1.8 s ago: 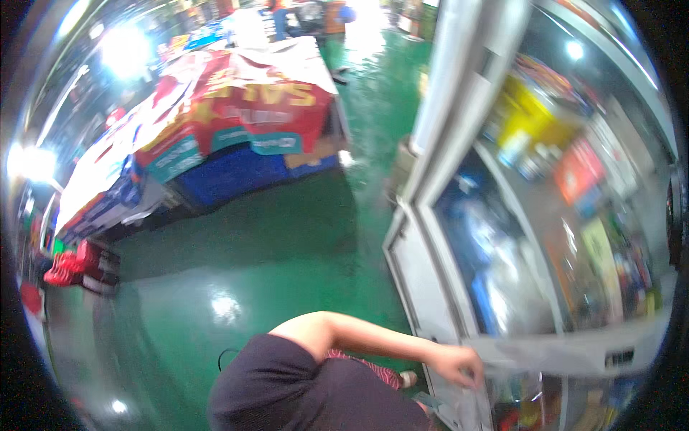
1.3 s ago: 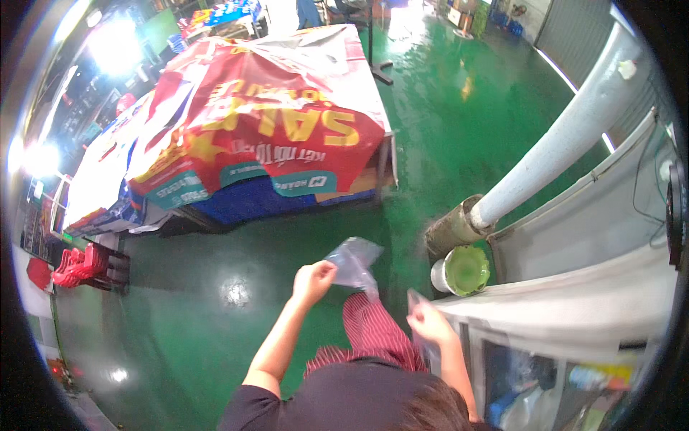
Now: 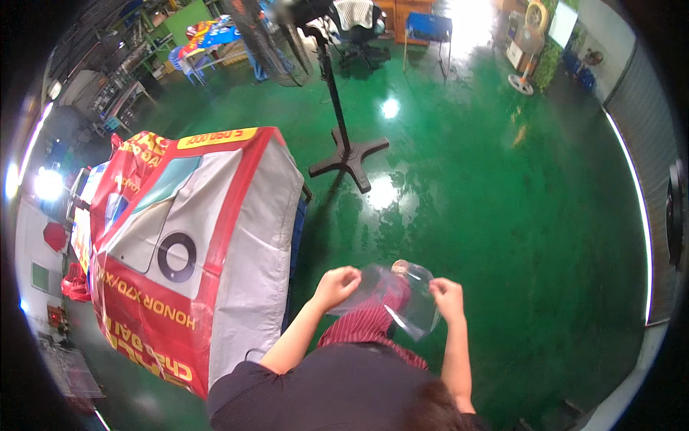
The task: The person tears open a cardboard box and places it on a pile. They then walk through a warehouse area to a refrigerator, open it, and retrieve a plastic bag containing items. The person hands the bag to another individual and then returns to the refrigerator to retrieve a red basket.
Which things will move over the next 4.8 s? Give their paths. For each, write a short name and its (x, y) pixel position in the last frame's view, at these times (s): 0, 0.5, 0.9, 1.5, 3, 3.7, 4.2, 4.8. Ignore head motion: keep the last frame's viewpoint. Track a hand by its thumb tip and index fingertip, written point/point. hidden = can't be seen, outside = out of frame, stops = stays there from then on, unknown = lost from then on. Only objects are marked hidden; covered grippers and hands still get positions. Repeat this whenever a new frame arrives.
clear plastic bag: (416, 302) (478, 145) (446, 72) (392, 25) (258, 36) (246, 36) (235, 33) (235, 33)
clear plastic bag: (368, 291) (444, 117) (405, 76) (365, 25) (245, 38) (232, 40) (235, 44) (233, 34)
left hand: (359, 281)/(358, 278) (445, 109)/(443, 108) (404, 80)/(402, 81) (368, 31)/(367, 31) (242, 39)/(240, 40) (231, 40)/(231, 40) (236, 44)/(236, 45) (231, 36)/(233, 35)
right hand: (435, 286)/(434, 283) (488, 154)/(486, 155) (447, 75)/(443, 74) (401, 28)/(401, 28) (256, 28)/(255, 31) (251, 26)/(250, 30) (249, 33)/(249, 34) (234, 30)/(229, 30)

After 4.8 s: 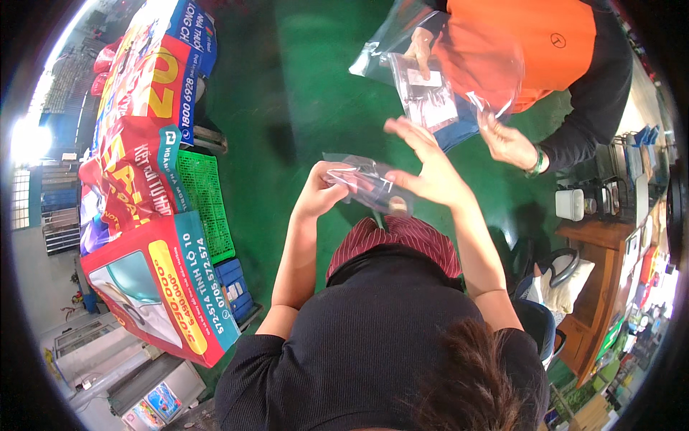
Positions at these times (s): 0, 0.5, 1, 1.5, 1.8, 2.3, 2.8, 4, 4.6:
clear plastic bag: (441, 59) (441, 59) (441, 59) (441, 59) (413, 108) (423, 142) (420, 152) (421, 153) (427, 176)
clear plastic bag: (368, 183) (361, 196) (377, 185) (403, 178) (413, 171) (422, 199) (400, 201) (454, 197) (478, 200)
left hand: (346, 188)/(354, 192) (334, 188)/(342, 188) (346, 173)/(340, 162) (365, 176)/(359, 165) (414, 126)/(400, 86) (415, 134)/(416, 126) (396, 142)/(403, 146) (394, 163)/(397, 133) (400, 177)/(398, 175)
right hand: (390, 174)/(394, 127) (384, 194)/(370, 194) (395, 191)/(398, 195) (409, 186)/(414, 190) (432, 181)/(440, 180) (428, 158)/(428, 171) (420, 148)/(426, 128) (434, 165)/(442, 149) (447, 190)/(451, 189)

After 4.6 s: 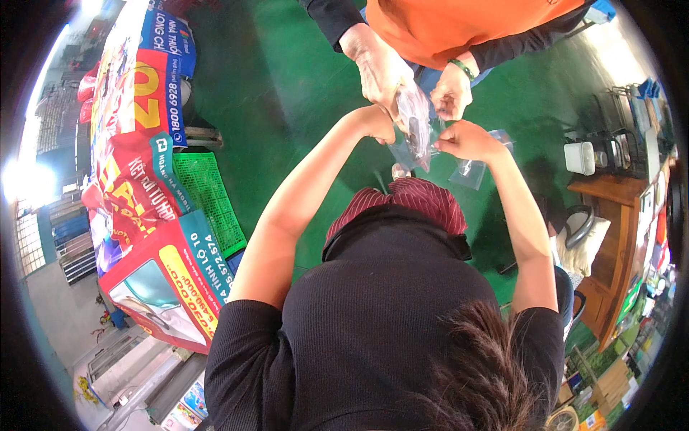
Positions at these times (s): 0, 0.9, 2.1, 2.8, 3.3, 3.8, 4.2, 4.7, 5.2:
clear plastic bag: (415, 138) (410, 135) (407, 160) (415, 159) (422, 162) (417, 162) (420, 158) (413, 141) (417, 141)
clear plastic bag: (479, 159) (448, 175) (468, 176) (477, 172) (450, 187) (439, 190) (440, 183) (442, 173) (446, 173)
left hand: (389, 143)/(386, 141) (391, 139)/(383, 138) (389, 157)/(398, 146) (396, 150)/(404, 144) (413, 157)/(421, 147) (400, 162)/(412, 139) (424, 170)/(408, 138) (404, 144)/(399, 132) (391, 147)/(381, 118)
right hand: (443, 152)/(448, 150) (430, 153)/(441, 158) (423, 173)/(435, 161) (438, 182)/(440, 181) (429, 150)/(432, 158) (418, 153)/(414, 158) (420, 152)/(424, 156) (425, 153)/(427, 158) (440, 147)/(443, 140)

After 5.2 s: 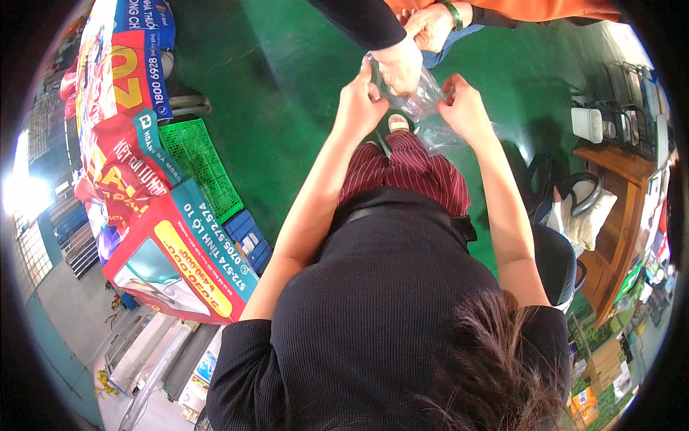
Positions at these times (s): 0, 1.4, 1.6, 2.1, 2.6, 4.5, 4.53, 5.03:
clear plastic bag: (412, 95) (422, 32) (422, 32) hidden hidden hidden hidden hidden
clear plastic bag: (447, 131) (434, 142) (455, 138) (339, 176) (391, 324) (253, 379) (245, 376) (197, 356)
left hand: (382, 101)/(370, 69) (394, 60)/(377, 13) (407, 117)/(392, 31) (330, 190)/(327, 184) (397, 335)/(396, 332) (256, 385)/(256, 383) (251, 384)/(252, 382) (199, 358)/(199, 357)
right hand: (440, 101)/(443, 94) (477, 79)/(452, 87) (500, 86)/(473, 96) (327, 124)/(330, 119) (396, 320)/(368, 332) (244, 371)/(245, 369) (239, 370)/(239, 368) (185, 349)/(186, 348)

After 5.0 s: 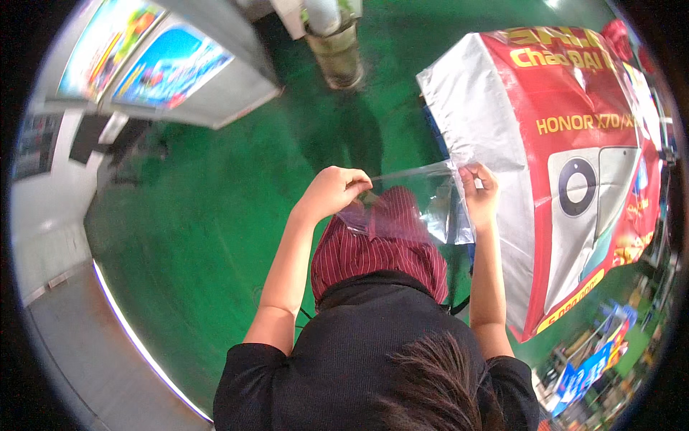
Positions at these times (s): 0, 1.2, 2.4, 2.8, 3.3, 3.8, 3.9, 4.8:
clear plastic bag: (411, 205) outside outside outside outside outside outside outside
left hand: (366, 185)/(366, 183) outside unknown
right hand: (458, 166)/(459, 167) outside outside outside outside outside outside outside

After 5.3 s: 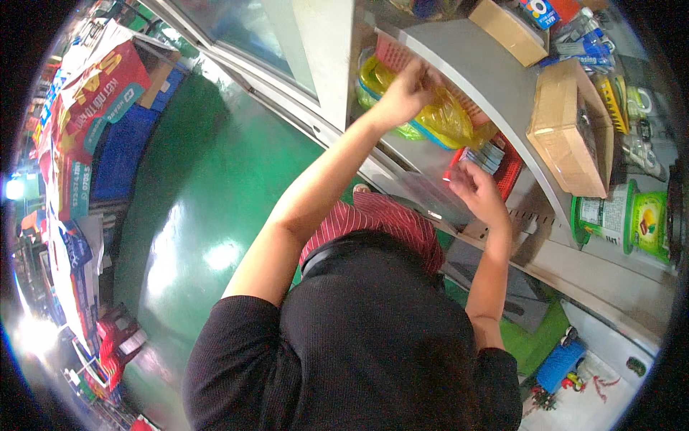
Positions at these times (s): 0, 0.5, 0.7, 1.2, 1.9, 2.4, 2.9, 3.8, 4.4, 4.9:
clear plastic bag: (433, 196) (440, 134) (439, 114) (444, 106) hidden hidden hidden hidden hidden hidden
left hand: (434, 94)/(439, 70) (425, 72)/(429, 47) (420, 70)/(426, 47) (425, 74)/(431, 50) (432, 69)/(445, 50) (430, 69)/(446, 45) (434, 73)/(433, 58) (425, 66)/(443, 48) (425, 65)/(446, 47) (412, 76)/(429, 55)
right hand: (454, 180)/(455, 170) (459, 102)/(462, 94) (446, 105)/(446, 97) (442, 67)/(444, 56) (454, 72)/(455, 58) (440, 97)/(442, 90) (446, 52)/(446, 37) (429, 88)/(422, 76) (448, 99)/(450, 88) (394, 120)/(403, 106)

